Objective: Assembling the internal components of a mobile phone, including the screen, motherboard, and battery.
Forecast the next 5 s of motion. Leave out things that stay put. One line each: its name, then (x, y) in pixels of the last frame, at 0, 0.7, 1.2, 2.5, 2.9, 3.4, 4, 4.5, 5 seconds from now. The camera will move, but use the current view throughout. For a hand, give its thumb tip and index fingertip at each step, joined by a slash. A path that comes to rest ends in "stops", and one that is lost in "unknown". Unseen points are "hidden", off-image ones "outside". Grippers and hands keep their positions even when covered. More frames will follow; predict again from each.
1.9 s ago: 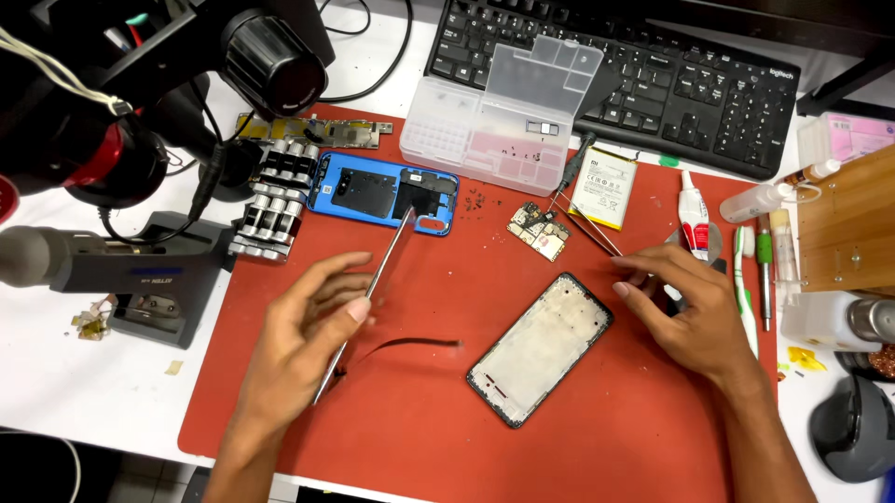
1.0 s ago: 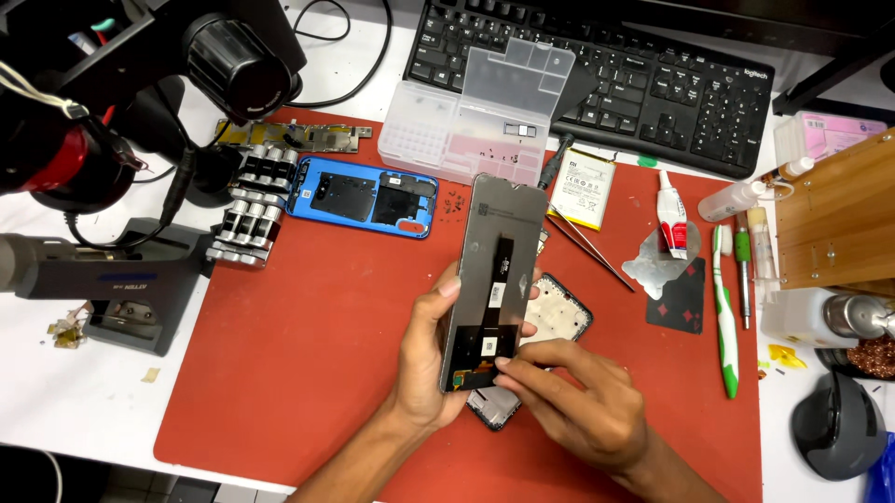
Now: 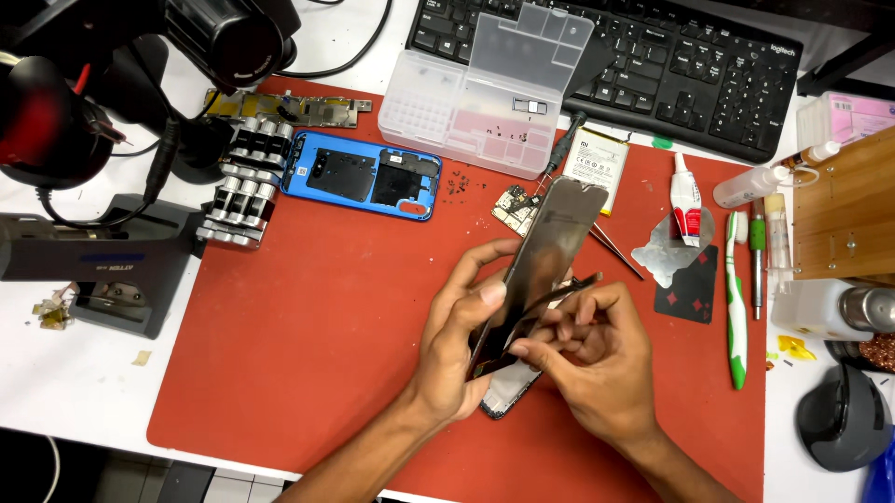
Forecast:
phone display panel with flex cable: (536, 277) (502, 270) (504, 269) (505, 307) (414, 296) (461, 327) (474, 310) (466, 298) (464, 290)
black and silver phone midframe: (536, 345) (536, 345) (536, 345) (536, 345) (536, 345) (536, 345) (524, 344) (517, 346) (532, 340)
left hand: (499, 288)/(524, 248) (459, 276)/(510, 255) (465, 271)/(514, 253) (513, 337)/(476, 248) (372, 335)/(400, 233) (454, 336)/(448, 279) (462, 319)/(459, 277) (453, 302)/(451, 269) (448, 294)/(454, 269)
right hand: (520, 350)/(584, 328) (513, 368)/(518, 346) (515, 369)/(518, 352) (556, 348)/(533, 322) (602, 355)/(602, 293) (583, 354)/(587, 290) (579, 325)/(580, 287) (569, 332)/(569, 274) (592, 322)/(586, 272)

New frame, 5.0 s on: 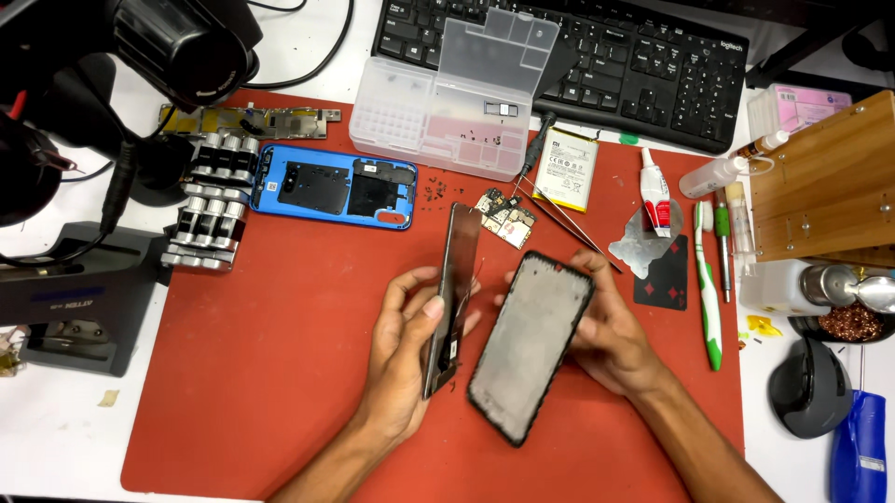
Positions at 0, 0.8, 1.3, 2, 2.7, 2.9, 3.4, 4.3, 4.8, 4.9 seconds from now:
phone display panel with flex cable: (452, 299) (576, 221) (557, 235) (526, 243) (544, 246) (552, 235) (562, 232) (569, 229) stops
black and silver phone midframe: (530, 348) (635, 227) (634, 221) (644, 215) (647, 213) (638, 215) (603, 230) (593, 236) stops
left hand: (436, 304)/(439, 278) (561, 277)/(549, 153) (553, 279)/(531, 174) (533, 250)/(518, 189) (548, 275)/(529, 196) (549, 263)/(531, 192) (557, 256)/(530, 194) (558, 271)/(537, 190) stops
right hand: (580, 322)/(569, 272) (669, 218)/(608, 175) (675, 220)/(631, 174) (689, 220)/(631, 176) (685, 220)/(634, 174) (670, 227)/(654, 190) (646, 233)/(627, 212) (643, 269)/(623, 302) (642, 268)/(613, 277) (640, 267)/(614, 278)

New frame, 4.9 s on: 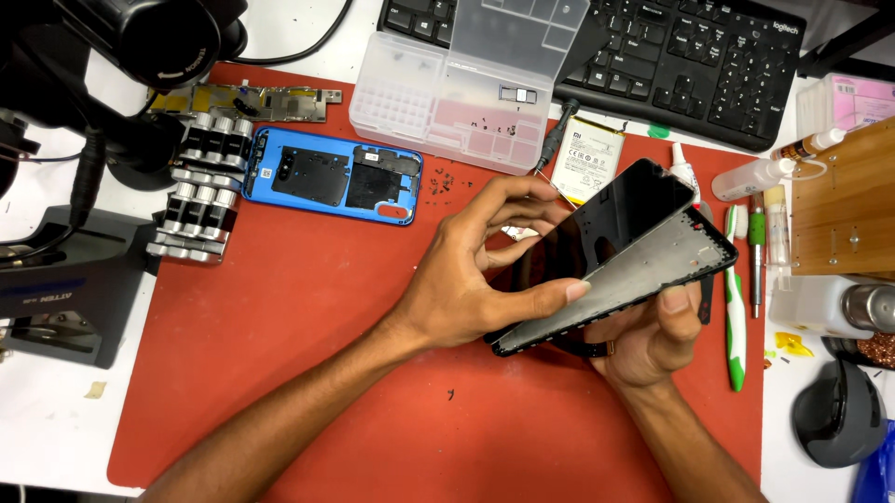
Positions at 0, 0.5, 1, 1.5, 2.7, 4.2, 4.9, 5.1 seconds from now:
phone display panel with flex cable: (590, 242) (595, 243) (598, 250) (598, 256) (601, 263) (552, 312) (550, 335) (551, 330)
black and silver phone midframe: (620, 277) (618, 278) (616, 282) (608, 278) (605, 270) (552, 313) (550, 336) (551, 331)
left hand: (576, 293)/(555, 201) (580, 295)/(560, 207) (582, 298)/(566, 208) (582, 304)/(571, 209) (594, 315)/(582, 229) (557, 266)/(558, 213) (562, 280)/(566, 250) (565, 280)/(555, 260)
right hand: (666, 286)/(635, 294) (666, 286)/(638, 288) (663, 282)/(632, 244) (653, 282)/(674, 199) (647, 289)/(645, 195) (595, 277)/(597, 220) (600, 284)/(591, 268) (605, 283)/(593, 265)

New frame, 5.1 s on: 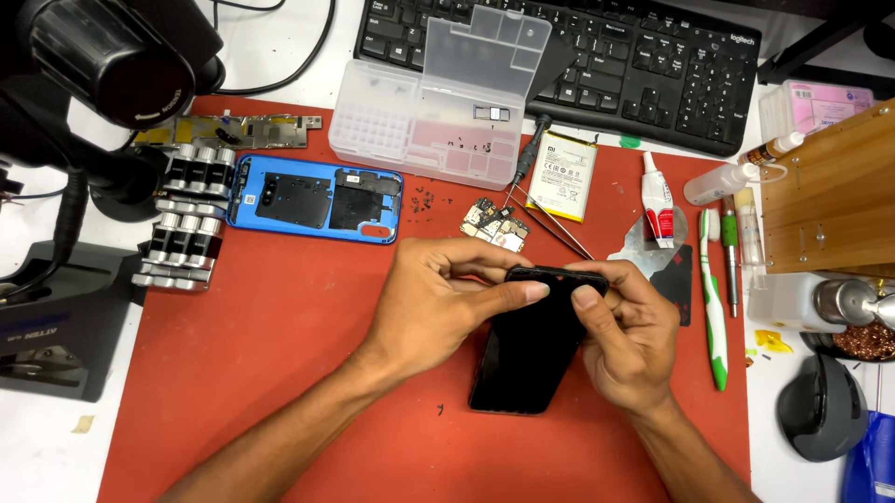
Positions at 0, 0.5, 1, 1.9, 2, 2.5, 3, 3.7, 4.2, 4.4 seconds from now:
phone display panel with flex cable: (531, 340) (535, 335) (544, 302) (533, 271) (527, 267) (547, 257) (579, 248) (563, 234) (541, 236) (543, 238)
black and silver phone midframe: (531, 341) (535, 335) (544, 302) (533, 273) (527, 269) (547, 259) (578, 250) (563, 235) (541, 238) (543, 240)
left hand: (540, 290)/(531, 271) (543, 287)/(534, 273) (531, 273)/(531, 265) (514, 268)/(513, 250) (507, 262)/(506, 246) (511, 295)/(524, 236) (532, 292)/(533, 240) (525, 312)/(531, 256) (513, 306)/(510, 251) (511, 323)/(515, 282)
right hand: (581, 291)/(570, 274) (587, 289)/(577, 272) (579, 283)/(584, 242) (550, 283)/(548, 262) (549, 289)/(548, 286) (569, 282)/(567, 273) (562, 281)/(571, 276) (557, 282)/(567, 283) (530, 309)/(538, 273) (530, 312)/(538, 279)

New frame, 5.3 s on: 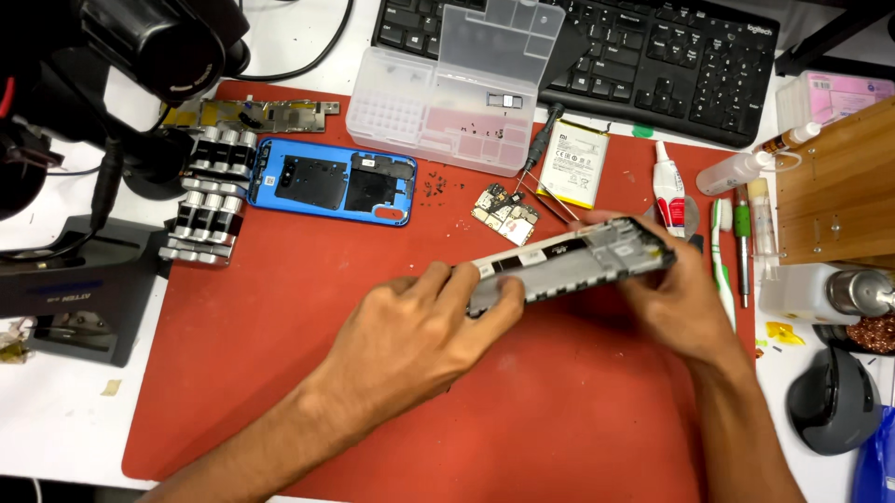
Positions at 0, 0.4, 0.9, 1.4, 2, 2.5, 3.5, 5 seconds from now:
black and silver phone midframe: (559, 265) (485, 354) (450, 353) (432, 337) (457, 333) (472, 333) (440, 297) (440, 297)
small dark charging circuit board: (509, 207) (509, 207) (509, 207) (509, 207) (509, 207) (509, 207) (505, 200) (458, 261)
left hand: (460, 295)/(505, 283) (418, 366)/(448, 355) (354, 378)/(434, 328) (417, 415)/(431, 381) (437, 394)/(457, 320) (430, 391)/(462, 312) (469, 345)/(485, 260) (436, 264)/(451, 238)
right hand: (605, 263)/(587, 220) (595, 275)/(581, 246) (567, 296)/(552, 270) (470, 384)/(457, 367) (521, 402)/(516, 326) (540, 392)/(525, 333) (519, 198)/(514, 199) (470, 274)/(479, 258)

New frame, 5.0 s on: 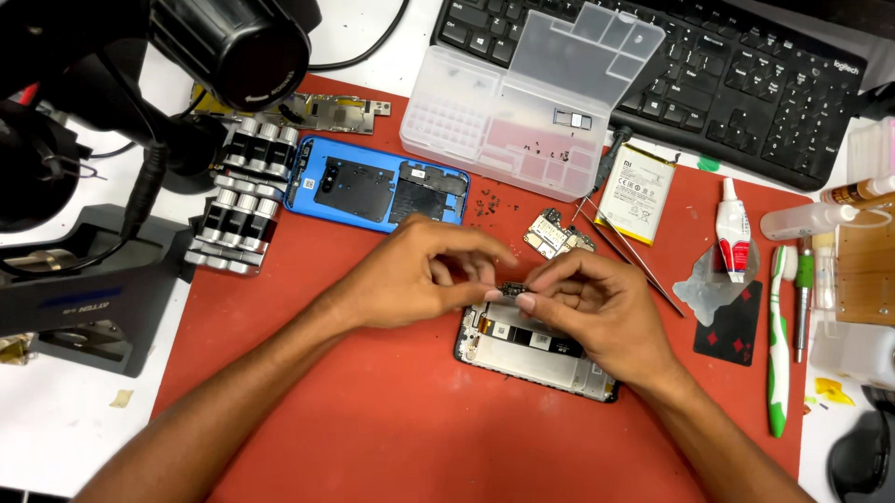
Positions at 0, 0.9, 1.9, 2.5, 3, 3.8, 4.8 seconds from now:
small dark charging circuit board: (512, 291) (491, 306) (478, 313) (467, 334) (470, 322) stops
left hand: (491, 294)/(510, 267) (476, 333)/(503, 296) (459, 335)/(471, 317) (445, 349)/(449, 312) (456, 349)/(458, 308) (461, 358)/(466, 306) (461, 335)/(465, 307)
right hand: (522, 305)/(533, 288) (509, 309)/(515, 293) (498, 300)/(494, 289) (465, 319)/(461, 316) (486, 321)/(482, 311) (466, 372)/(471, 331) (478, 361)/(478, 319)

